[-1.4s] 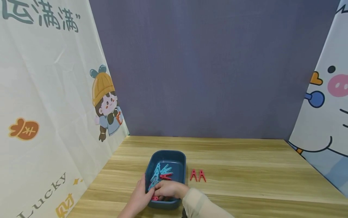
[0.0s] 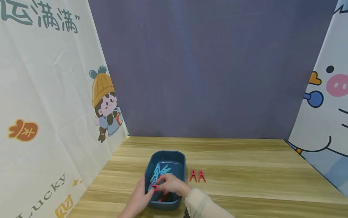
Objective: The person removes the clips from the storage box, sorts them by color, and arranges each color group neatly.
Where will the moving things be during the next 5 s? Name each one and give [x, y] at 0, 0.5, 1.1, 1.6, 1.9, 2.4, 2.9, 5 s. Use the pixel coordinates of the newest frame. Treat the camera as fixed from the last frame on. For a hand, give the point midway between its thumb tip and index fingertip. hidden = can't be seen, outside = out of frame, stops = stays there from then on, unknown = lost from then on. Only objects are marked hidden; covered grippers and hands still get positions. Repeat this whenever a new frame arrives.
red plastic clip: [156, 188] [160, 176] [165, 170] [171, 167] [175, 166] [179, 165] [186, 164] [205, 167]
right hand: [157, 190] [161, 179] [167, 171] [173, 167] [176, 166] [180, 165] [186, 162] [205, 163]

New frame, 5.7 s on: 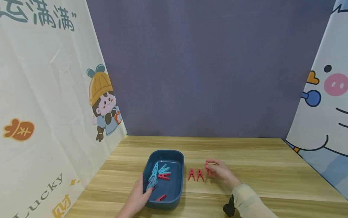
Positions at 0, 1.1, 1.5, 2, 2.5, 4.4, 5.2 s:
red plastic clip: [208, 168] [208, 173] stops
right hand: [209, 164] [209, 172] [209, 173] [209, 173] [210, 168] [179, 156] [169, 164]

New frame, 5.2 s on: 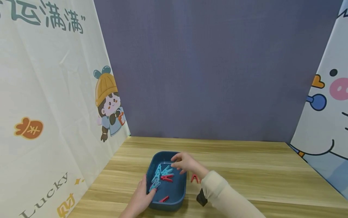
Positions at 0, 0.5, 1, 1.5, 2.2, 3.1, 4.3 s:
red plastic clip: [164, 199] [164, 199] [164, 199] [164, 199] [164, 199] [165, 199] [169, 188]
right hand: [172, 165] [168, 171] [166, 177] [163, 185] [161, 193] [161, 204] [166, 184]

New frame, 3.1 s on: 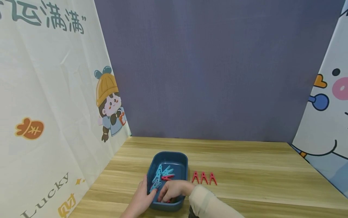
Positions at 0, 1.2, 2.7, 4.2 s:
red plastic clip: [166, 200] [170, 189] [186, 176] [203, 167]
right hand: [162, 204] [167, 184] [185, 172] [202, 164]

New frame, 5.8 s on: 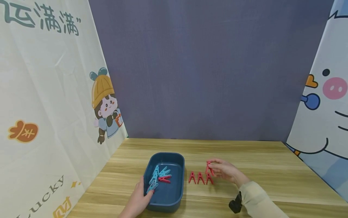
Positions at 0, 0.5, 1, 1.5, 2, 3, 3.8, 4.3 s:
red plastic clip: [209, 168] [214, 169] [216, 171] [216, 173] [218, 175] [219, 176] stops
right hand: [210, 165] [214, 167] [216, 169] [216, 171] [217, 173] [219, 176] stops

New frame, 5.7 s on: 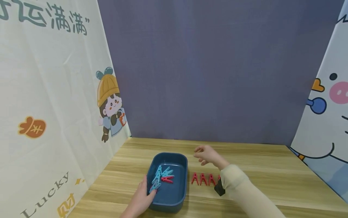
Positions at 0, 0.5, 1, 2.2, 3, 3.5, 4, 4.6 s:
red plastic clip: [167, 179] [167, 179] [167, 179] [167, 179] [166, 179] [163, 181] [165, 176] [170, 170]
right hand: [196, 155] [185, 156] [178, 160] [168, 175] [165, 178] [163, 180] [165, 178] [168, 171]

